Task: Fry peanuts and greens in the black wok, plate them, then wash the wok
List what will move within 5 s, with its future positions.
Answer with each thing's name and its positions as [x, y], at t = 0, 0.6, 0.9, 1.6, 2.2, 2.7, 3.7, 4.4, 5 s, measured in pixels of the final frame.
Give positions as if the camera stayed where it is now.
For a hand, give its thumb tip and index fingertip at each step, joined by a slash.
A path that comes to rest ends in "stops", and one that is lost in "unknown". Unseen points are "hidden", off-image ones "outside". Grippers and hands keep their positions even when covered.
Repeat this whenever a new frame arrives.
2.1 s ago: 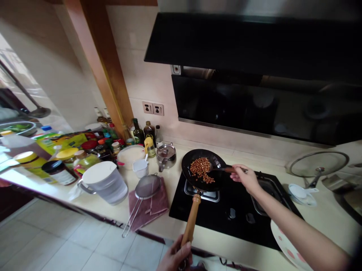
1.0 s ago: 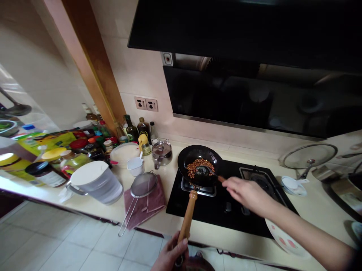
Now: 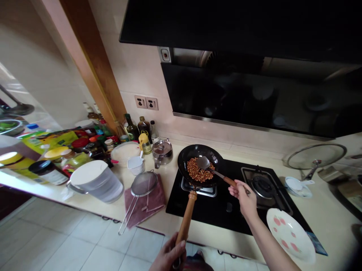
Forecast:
metal spatula with wooden handle: [219, 175] [231, 182] [233, 184] [214, 169] [215, 165] [217, 163] [233, 163] [208, 173] [215, 176]
red-skinned peanuts: [198, 171] [197, 170] [197, 169] [201, 165] [195, 169] [192, 169] [197, 163] [193, 170] [198, 165]
left hand: [185, 241]/[185, 243] [186, 240]/[187, 239] [187, 240]/[188, 238] [186, 240]/[186, 242] [184, 239]/[186, 238] [182, 239]/[185, 236] [183, 238]/[185, 236] [183, 237]/[185, 241] [180, 241]/[183, 239]
right hand: [239, 181]/[236, 181] [252, 189]/[248, 188] [260, 199]/[256, 195] [221, 179]/[215, 176] [226, 166]/[224, 164] [227, 157]/[227, 157] [240, 160]/[240, 160] [219, 186]/[211, 185] [229, 187]/[222, 186]

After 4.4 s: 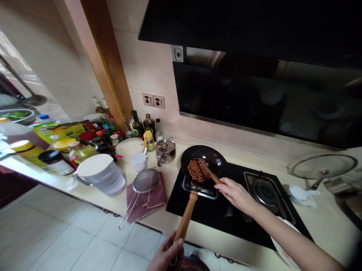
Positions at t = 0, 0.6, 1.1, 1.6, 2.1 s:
metal spatula with wooden handle: [212, 175] [219, 178] [225, 168] [235, 172] [230, 165]
left hand: [184, 237]/[185, 241] [180, 241]/[183, 239] [178, 248]/[179, 243] stops
right hand: [222, 189]/[214, 187] [233, 190]/[225, 188] [236, 166]/[234, 166] [244, 159]/[245, 162] [236, 160]/[237, 160]

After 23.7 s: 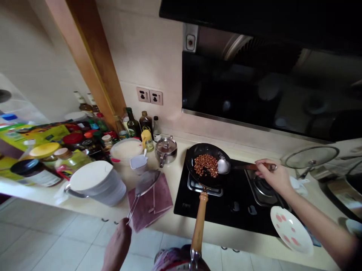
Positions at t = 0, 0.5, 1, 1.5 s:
metal spatula with wooden handle: [243, 167] [226, 162] [243, 204] [249, 164]
wire mesh strainer: [145, 184] [161, 170] [175, 168] [170, 171]
red-skinned peanuts: [206, 164] [204, 167] [215, 170] [210, 163]
left hand: [126, 225]/[129, 224] [156, 217]/[154, 214] [168, 213]/[165, 207] [165, 226]/[161, 216]
right hand: [256, 162]/[255, 163] [235, 176]/[229, 174] [274, 240]/[252, 232] [259, 162]/[258, 163]

